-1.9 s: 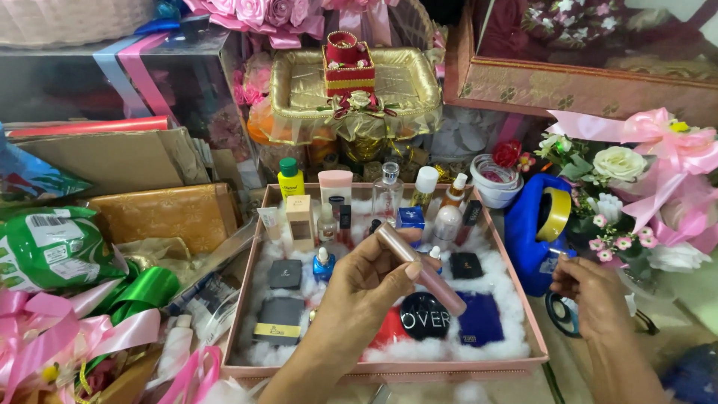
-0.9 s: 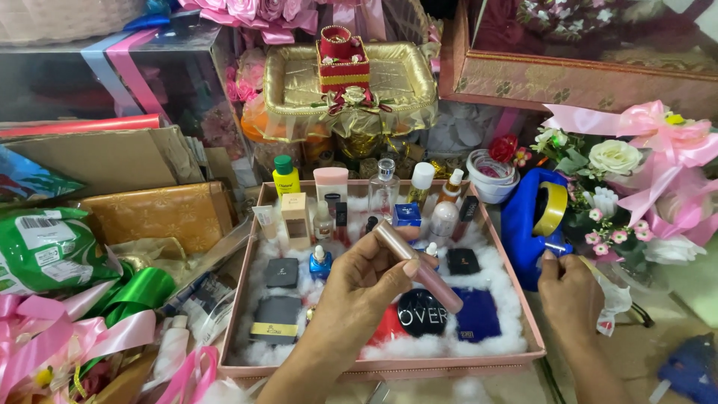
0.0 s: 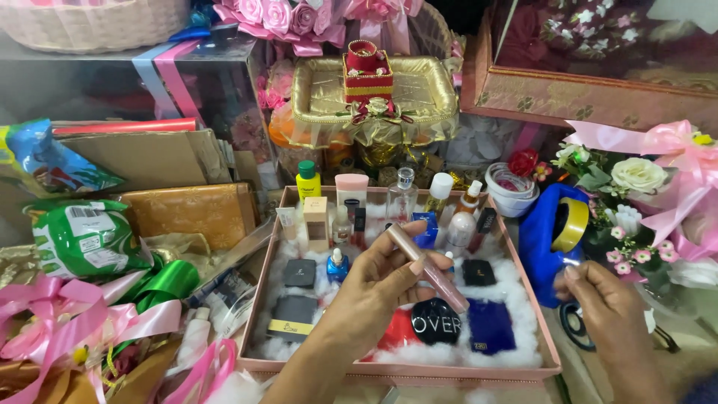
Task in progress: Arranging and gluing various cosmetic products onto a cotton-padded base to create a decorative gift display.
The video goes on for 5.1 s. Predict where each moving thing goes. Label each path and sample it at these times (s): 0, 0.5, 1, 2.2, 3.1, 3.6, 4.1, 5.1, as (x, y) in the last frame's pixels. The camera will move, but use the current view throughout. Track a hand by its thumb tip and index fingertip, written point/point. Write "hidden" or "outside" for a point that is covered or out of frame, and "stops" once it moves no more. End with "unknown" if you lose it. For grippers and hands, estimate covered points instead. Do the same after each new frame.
pink lip gloss tube: (427, 268) (418, 267) (419, 268) (423, 272) (445, 298) (422, 260) (411, 253) (432, 268)
piece of clear tape: (569, 264) (457, 302) (445, 298) hidden hidden hidden hidden hidden
left hand: (422, 261)/(427, 229) (414, 258)/(429, 236) (411, 257)/(428, 228) (420, 262)/(435, 229) (455, 315)/(467, 264) (435, 277)/(435, 230) (425, 259)/(425, 242) (441, 272)/(438, 255)
right hand: (572, 272)/(559, 289) (474, 307)/(461, 317) (456, 301)/(447, 308) (436, 304)/(436, 277) (455, 280)/(446, 273) (444, 281)/(426, 247) (427, 281)/(423, 257) (695, 377)/(714, 357)

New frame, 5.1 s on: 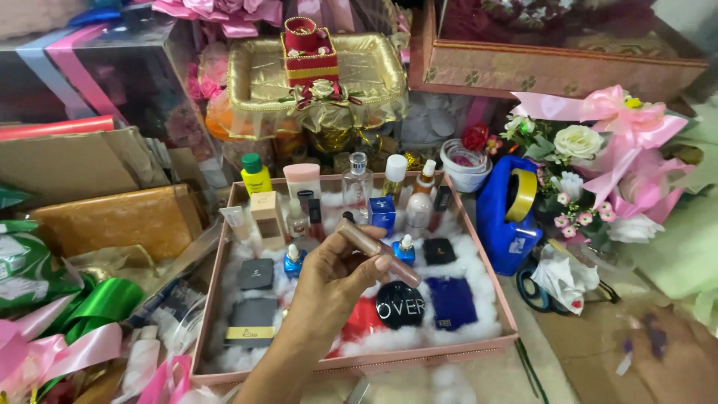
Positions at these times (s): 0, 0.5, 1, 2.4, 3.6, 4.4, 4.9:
pink lip gloss tube: (379, 254) (399, 259) (417, 301) (411, 309) (408, 311) (408, 305) (389, 300)
blue hot glue gun: (651, 337) (651, 337) (558, 354) (496, 348) (511, 342) (517, 373) (639, 347)
left hand: (387, 257)/(386, 239) (386, 243)/(401, 251) (414, 279)/(414, 276) (412, 286)/(412, 283) (407, 283)/(409, 282) (403, 279)/(405, 276) (393, 275)/(381, 276)

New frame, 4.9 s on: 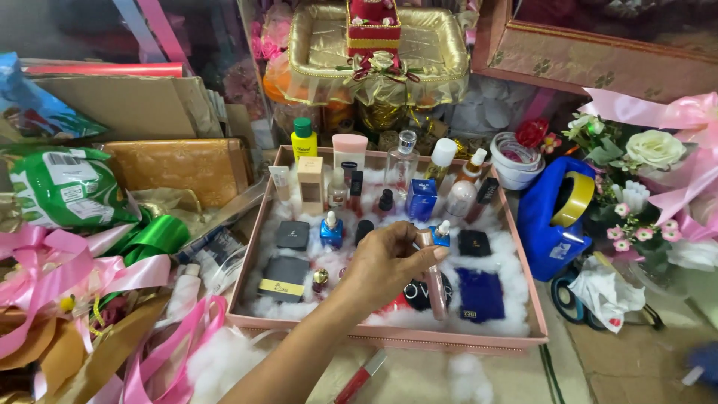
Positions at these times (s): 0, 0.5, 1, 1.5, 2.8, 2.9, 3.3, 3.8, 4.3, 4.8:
pink lip gloss tube: (432, 276) (405, 249) hidden hidden (373, 281) (374, 283) (370, 281) (374, 282) hidden hidden
left hand: (441, 253)/(426, 253) (424, 236)/(393, 239) (409, 236)/(393, 237) (413, 243)/(384, 230) (394, 328)/(386, 332) (394, 326)/(387, 332) (399, 326)/(388, 330) (402, 321)/(392, 324) stops

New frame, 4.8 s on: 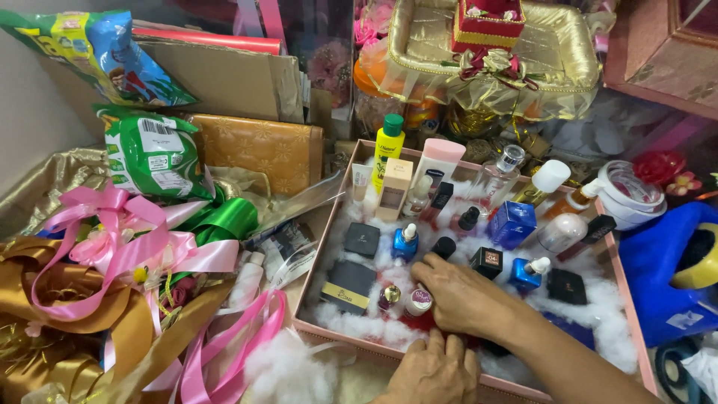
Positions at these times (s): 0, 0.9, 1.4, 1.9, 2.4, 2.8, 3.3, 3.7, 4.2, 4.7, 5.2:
pink lip gloss tube: hidden (438, 307) (436, 308) (441, 323) (438, 329) (440, 319) (459, 329) (482, 342) stops
left hand: (464, 361)/(456, 360) (470, 364)/(455, 356) (464, 366)/(451, 360) outside/(456, 338) outside/(452, 344) (462, 398)/(455, 337) (481, 387)/(476, 332) (448, 281)/(443, 287) (457, 277)/(452, 284) (424, 266)/(425, 269) (417, 254)/(410, 266)
right hand: (444, 294)/(421, 290) (435, 291)/(433, 298) (443, 297)/(448, 312) (464, 285)/(455, 287) (448, 305)/(437, 298) (475, 298)/(457, 286) (479, 317)/(463, 302) (481, 321)/(449, 302) (474, 322)/(467, 324) (482, 316)/(466, 308) (473, 312)/(451, 309)

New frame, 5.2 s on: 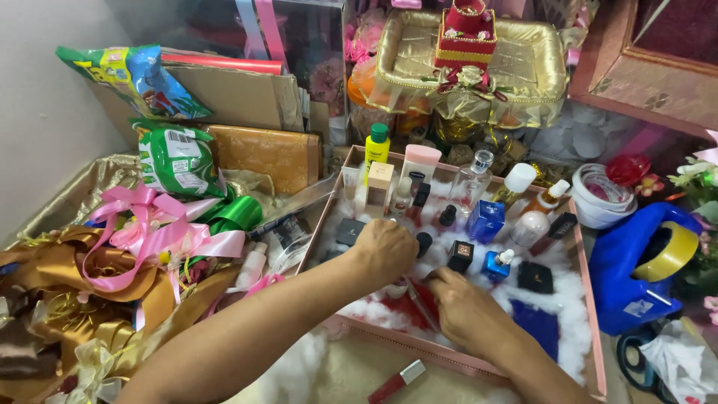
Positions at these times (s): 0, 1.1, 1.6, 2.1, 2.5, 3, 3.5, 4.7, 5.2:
red lip gloss with silver cap: (396, 382) (396, 382) (396, 382) (396, 382) (396, 382) (402, 379) (443, 390) (524, 393) (523, 385)
left hand: (401, 248)/(396, 259) outside/(393, 379) (443, 389)/(442, 336) (454, 381)/(413, 344) (436, 368)/(429, 327) outside/(391, 374) (447, 403)/(457, 381) (501, 403)/(517, 368) outside/(512, 358)
right hand: (448, 299)/(430, 297) (464, 330)/(444, 324) (476, 359)/(455, 352) (468, 363)/(456, 351) (494, 353)/(472, 332) (419, 306)/(417, 290) (485, 339)/(464, 317) (546, 365)/(513, 351) (537, 365)/(510, 351)

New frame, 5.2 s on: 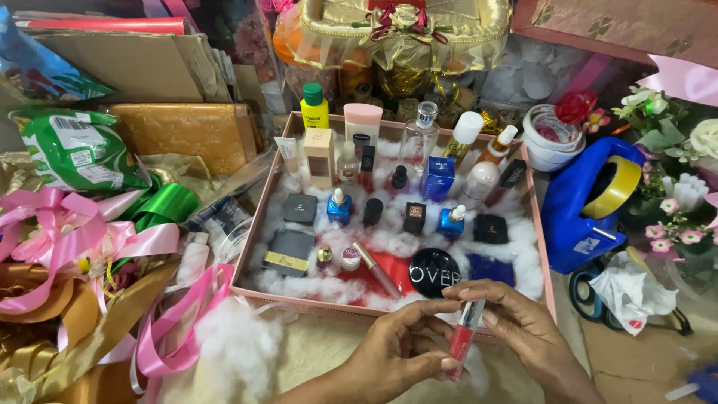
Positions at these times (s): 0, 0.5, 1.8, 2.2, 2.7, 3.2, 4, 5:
red lip gloss with silver cap: (463, 336) (459, 334) (464, 332) (449, 322) (401, 276) (399, 274) (408, 278) (413, 280)
left hand: (456, 363)/(462, 308) (459, 376)/(456, 306) (455, 355)/(448, 311) (449, 349)/(437, 304) (400, 288)/(396, 253) (398, 286)/(395, 251) (406, 291)/(405, 254) (411, 290)/(410, 257)
right hand: (485, 311)/(460, 301) (479, 319)/(462, 308) (483, 318)/(466, 303) (486, 326)/(474, 292) (568, 269)/(555, 243) (617, 211)/(610, 249) (613, 230)/(605, 236) (594, 235)/(587, 246)

